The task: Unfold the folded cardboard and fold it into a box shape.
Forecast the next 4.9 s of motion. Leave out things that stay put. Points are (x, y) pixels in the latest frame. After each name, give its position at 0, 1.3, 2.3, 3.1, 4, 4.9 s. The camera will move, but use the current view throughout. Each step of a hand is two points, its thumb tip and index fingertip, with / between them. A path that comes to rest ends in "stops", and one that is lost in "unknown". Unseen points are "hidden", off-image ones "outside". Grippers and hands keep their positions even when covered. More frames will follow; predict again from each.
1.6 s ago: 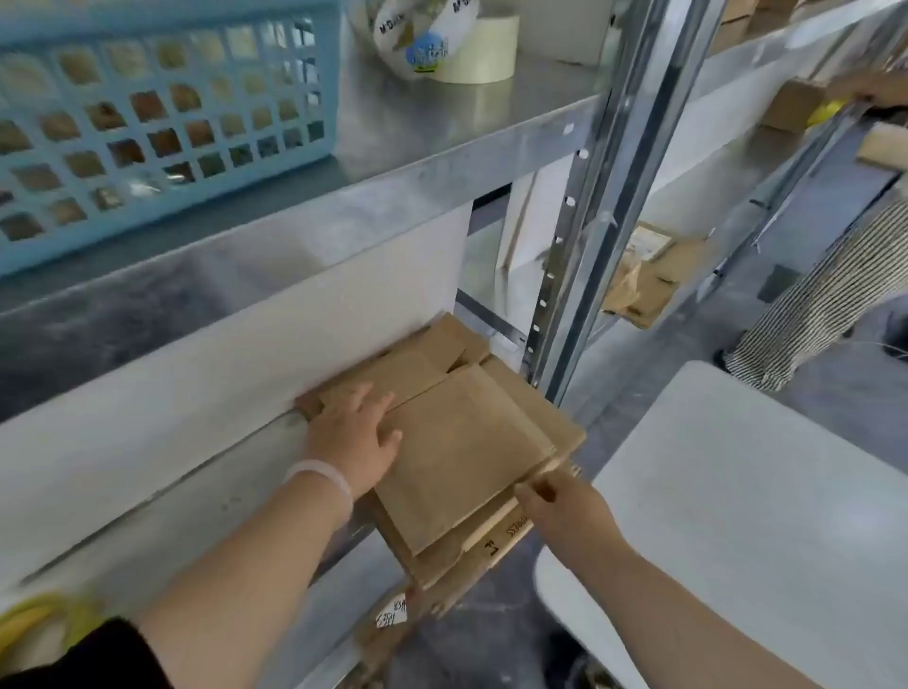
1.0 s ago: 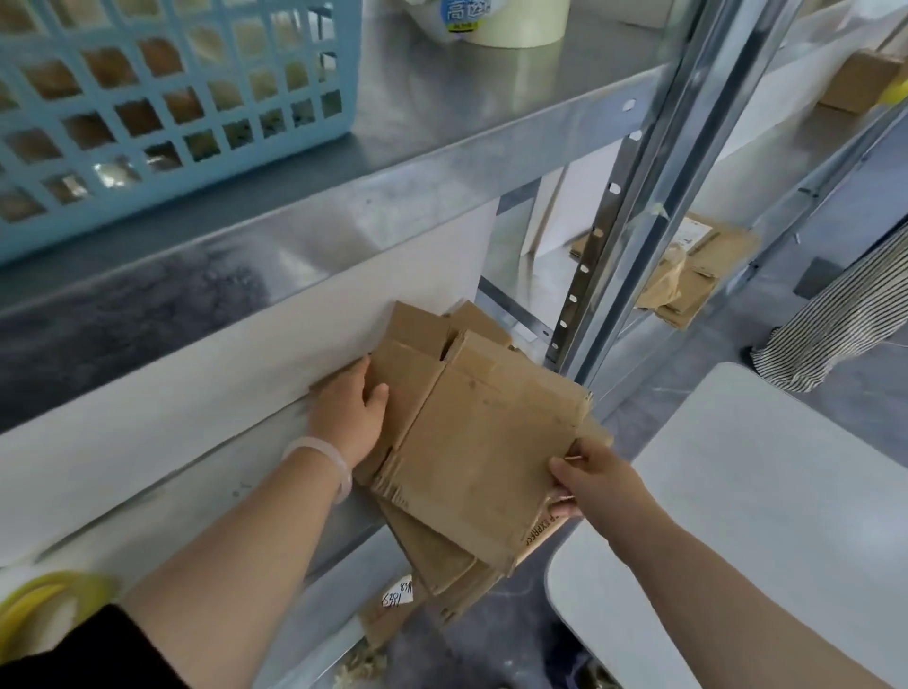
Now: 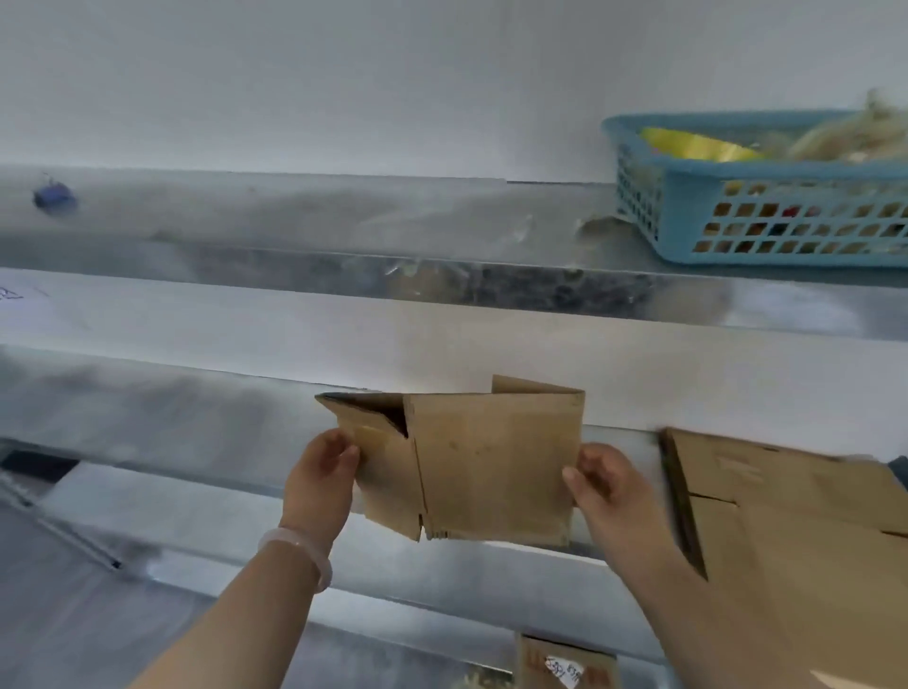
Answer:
small brown cardboard box: (465, 463) (295, 405) (307, 400) (301, 402) (310, 405) (307, 407)
left hand: (352, 446)/(353, 434) (246, 387)/(250, 353) (278, 370)/(292, 331) (276, 387)/(264, 337) (278, 378)/(292, 361) (268, 390)/(282, 364)
right hand: (566, 471)/(565, 462) (341, 413)/(369, 360) (354, 374)/(355, 347) (338, 400)/(372, 335) (337, 414)/(354, 371) (336, 424)/(350, 384)

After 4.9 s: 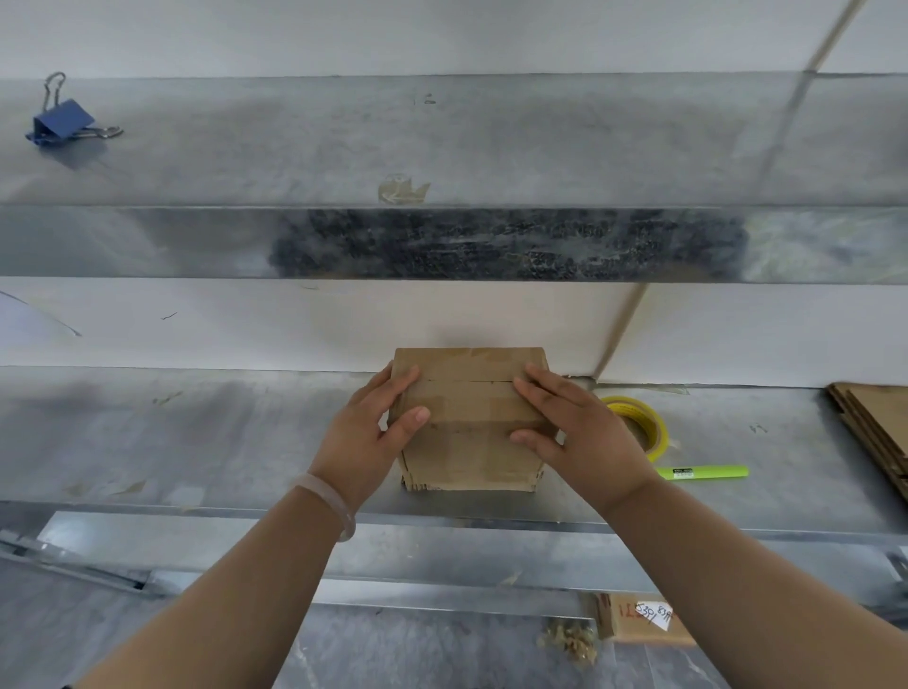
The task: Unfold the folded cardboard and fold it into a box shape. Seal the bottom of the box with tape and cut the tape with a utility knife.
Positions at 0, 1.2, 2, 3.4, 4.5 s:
small brown cardboard box: (471, 420) (470, 421) (444, 440) (489, 426) (513, 425)
yellow tape roll: (631, 429) (631, 429) (631, 429) (631, 429) (617, 393)
left hand: (422, 406)/(417, 364) (426, 404)/(421, 362) (402, 418)/(396, 381) (451, 415)/(444, 377) (449, 417)/(440, 385)
right hand: (515, 437)/(516, 382) (515, 427)/(517, 373) (490, 439)/(487, 385) (510, 436)/(497, 387) (606, 416)/(603, 411)

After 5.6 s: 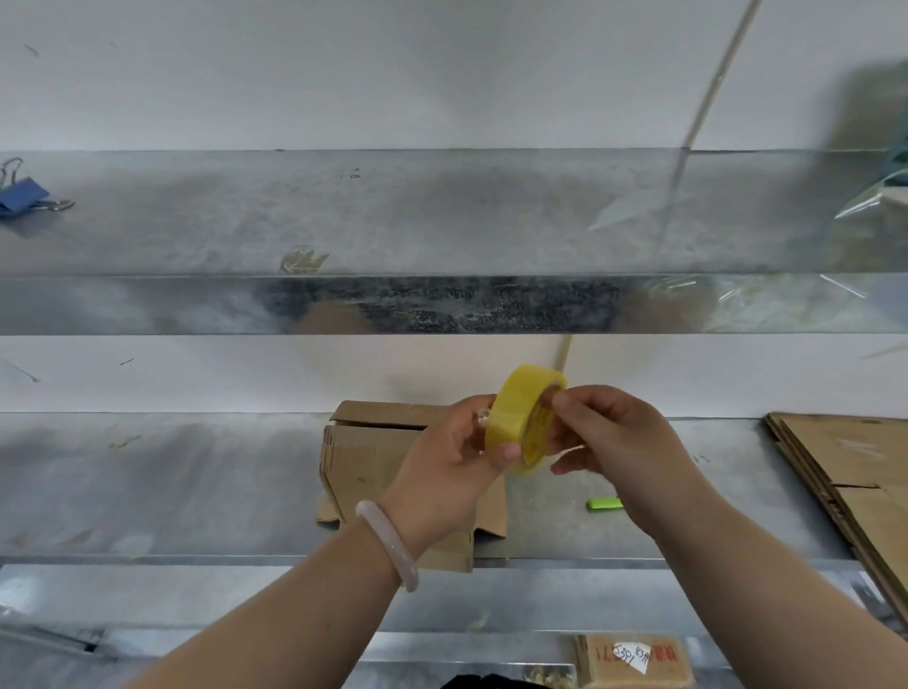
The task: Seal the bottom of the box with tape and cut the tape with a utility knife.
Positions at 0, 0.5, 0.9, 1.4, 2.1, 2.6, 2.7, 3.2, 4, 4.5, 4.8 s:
yellow tape roll: (524, 419) (536, 433) (493, 417) (442, 399) (458, 421) (438, 427) (429, 431) (372, 422) (516, 459) (550, 492) (482, 443)
left hand: (523, 443)/(520, 410) (489, 445)/(483, 405) (469, 396)/(457, 376) (462, 431)/(472, 410) (472, 443)/(464, 391) (430, 438)/(435, 421) (404, 434)/(405, 452) (329, 407)/(339, 443) (484, 466)/(485, 406) (519, 461)/(513, 443) (471, 443)/(456, 403)
right hand: (556, 397)/(544, 404) (580, 393)/(556, 411) (550, 406)/(520, 409) (512, 384)/(490, 440) (497, 392)/(510, 386) (491, 386)/(489, 391) (489, 382)/(484, 384) (511, 367)/(500, 375) (550, 370)/(541, 385) (663, 382)/(643, 387) (639, 401)/(622, 400)

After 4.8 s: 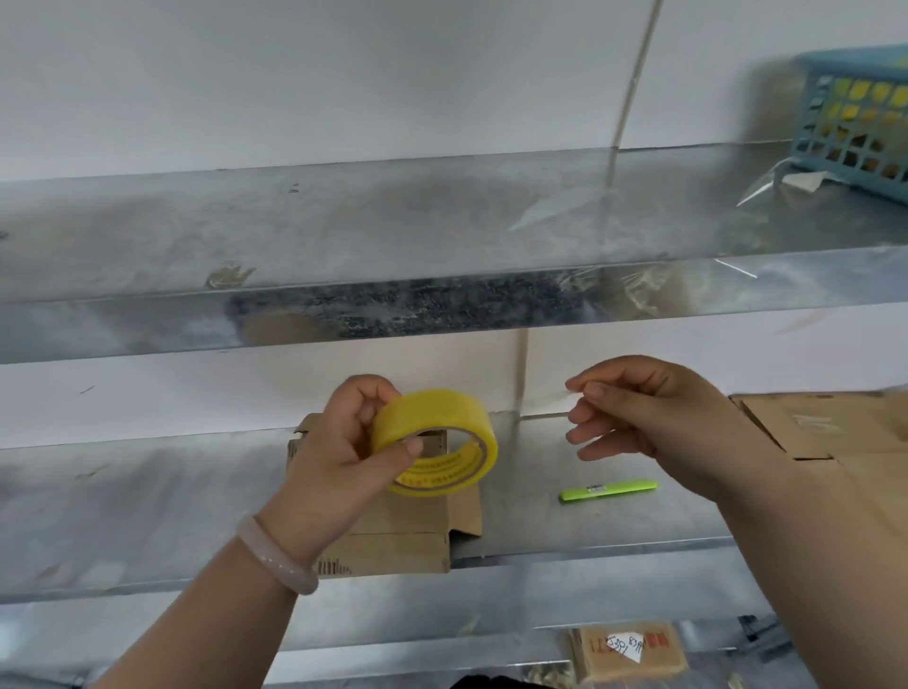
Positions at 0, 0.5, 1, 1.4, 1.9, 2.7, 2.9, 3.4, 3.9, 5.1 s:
yellow tape roll: (433, 442) (395, 437) (351, 445) (283, 442) (254, 411) hidden hidden hidden hidden hidden
left hand: (420, 443)/(406, 405) (396, 462)/(387, 404) (368, 471)/(381, 403) (308, 458)/(300, 407) (283, 426)/(257, 395) unknown
right hand: (584, 390)/(568, 391) (544, 397)/(541, 404) (558, 379)/(554, 388) (583, 388)/(578, 394) (583, 405)/(580, 410) unknown

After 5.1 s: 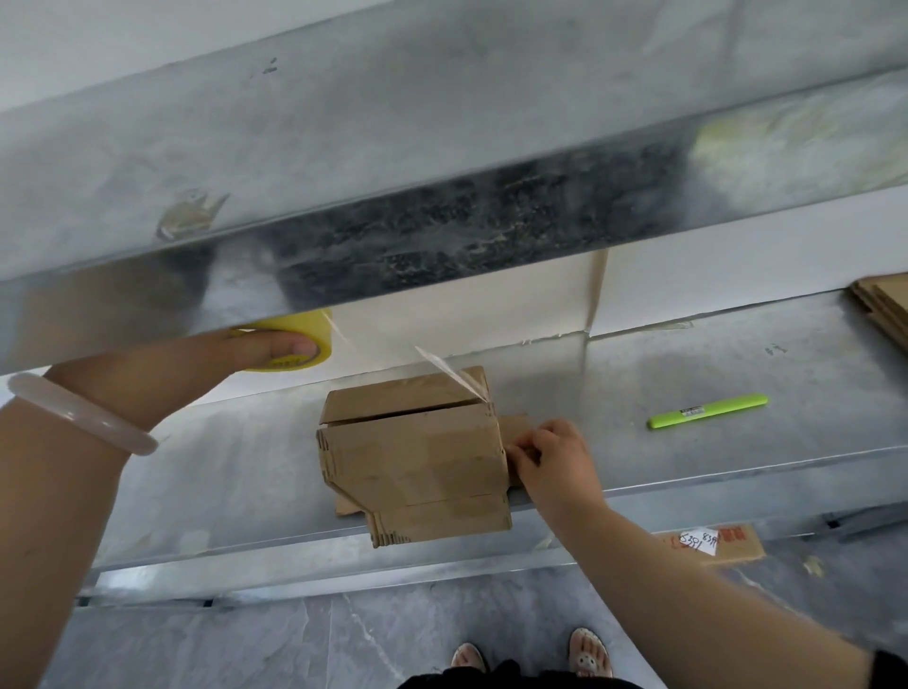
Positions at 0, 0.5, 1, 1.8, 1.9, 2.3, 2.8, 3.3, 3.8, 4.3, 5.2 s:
yellow tape roll: hidden hidden (233, 369) (232, 384) (233, 390) (230, 418) (243, 442) (250, 456) (250, 451) (258, 460) (284, 470)

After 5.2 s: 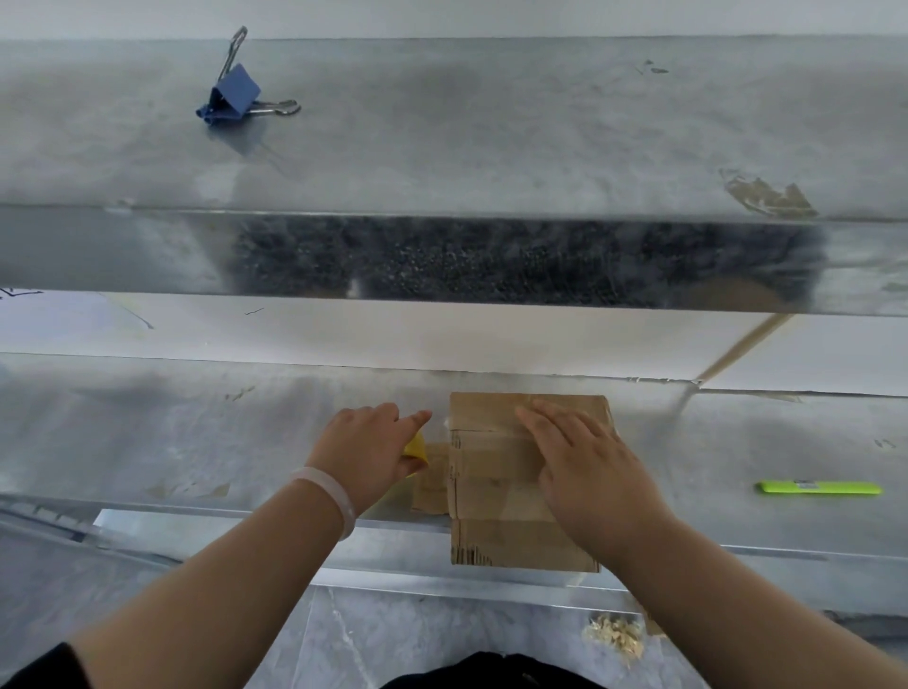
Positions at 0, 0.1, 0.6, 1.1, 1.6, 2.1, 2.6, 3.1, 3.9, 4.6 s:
small brown cardboard box: (522, 476) (522, 477) (522, 480) (524, 481) (525, 479) (529, 480) (553, 481) (575, 463) stops
yellow tape roll: (409, 450) (411, 453) (392, 463) (376, 474) (368, 476) (378, 480) (413, 492) (481, 462) (479, 479) (479, 487)
green utility knife: (819, 487) (819, 487) (819, 487) (819, 487) (819, 487) (819, 487) (819, 487) (819, 487) (770, 444) (633, 452)
left hand: (437, 442)/(438, 385) (438, 446)/(441, 389) (424, 449)/(423, 389) (407, 442)/(423, 422) (407, 447)/(433, 418) (405, 454)/(416, 433) (451, 468)/(454, 444) (506, 449)/(498, 456) (497, 453)/(500, 457) (501, 453)/(505, 459)
right hand: (550, 464)/(527, 418) (537, 472)/(502, 422) (502, 472)/(497, 435) (501, 476)/(484, 433) (501, 474)/(480, 426) (506, 474)/(485, 427) (539, 483)/(513, 436) (655, 454)/(653, 404) (790, 472)/(764, 467) (639, 467)/(630, 509)

